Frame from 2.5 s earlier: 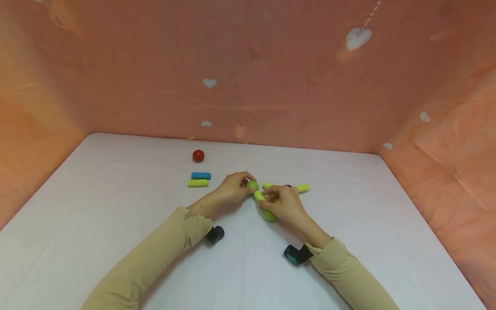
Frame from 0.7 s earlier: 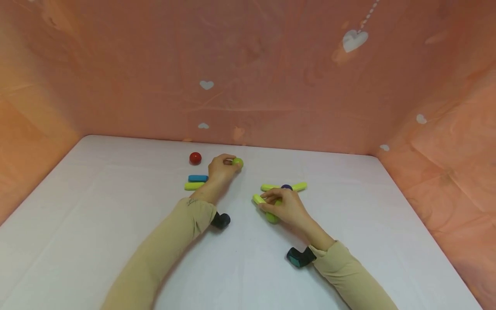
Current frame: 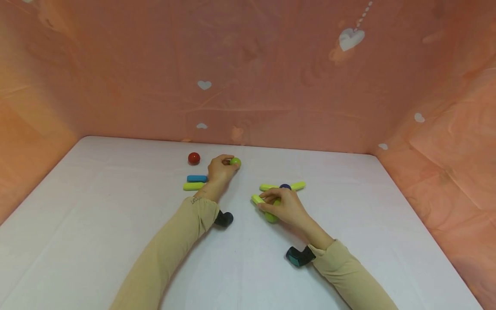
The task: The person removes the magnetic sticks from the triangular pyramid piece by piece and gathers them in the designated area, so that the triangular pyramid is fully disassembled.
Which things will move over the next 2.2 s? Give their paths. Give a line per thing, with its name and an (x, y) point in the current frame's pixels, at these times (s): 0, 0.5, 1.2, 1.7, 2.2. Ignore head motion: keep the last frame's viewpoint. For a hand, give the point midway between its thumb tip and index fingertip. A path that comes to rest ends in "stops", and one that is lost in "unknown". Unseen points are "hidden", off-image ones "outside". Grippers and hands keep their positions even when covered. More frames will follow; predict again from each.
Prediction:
left hand: (233, 161) (231, 160) (228, 162) (238, 175) (251, 199)
right hand: (257, 202) (257, 204) (264, 211) stops

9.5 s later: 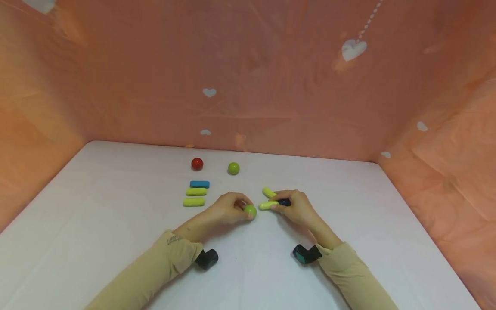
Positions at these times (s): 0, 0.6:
green magnetic ball: (250, 211) (243, 199)
left hand: (249, 213) (241, 199)

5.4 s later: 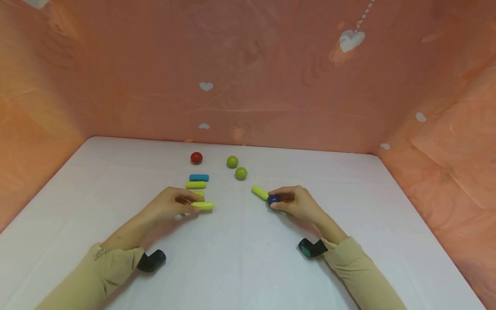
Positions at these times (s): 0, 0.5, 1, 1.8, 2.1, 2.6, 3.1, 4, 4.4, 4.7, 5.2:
yellow-green magnetic stick: (260, 192) (259, 192) (259, 192) (256, 203) (257, 205) (257, 203) (258, 201) (238, 203) (223, 199) (211, 205) (194, 207)
left hand: (198, 207) (192, 205) (189, 204) (228, 197) (241, 201) (250, 202) (259, 204) (239, 205) (225, 202) (212, 206) (197, 209)

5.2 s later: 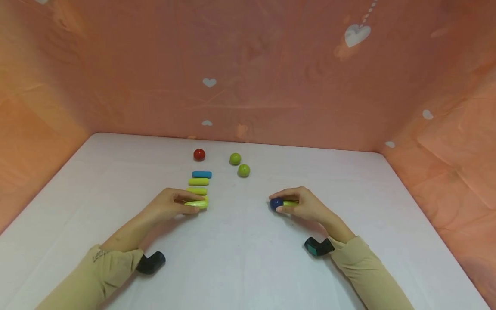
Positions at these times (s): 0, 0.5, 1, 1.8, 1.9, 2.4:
left hand: (199, 206) (197, 204) (191, 201) (205, 194) (211, 194) (231, 199)
right hand: (270, 204) (270, 204) (270, 205) (269, 203) (271, 202) (287, 207)

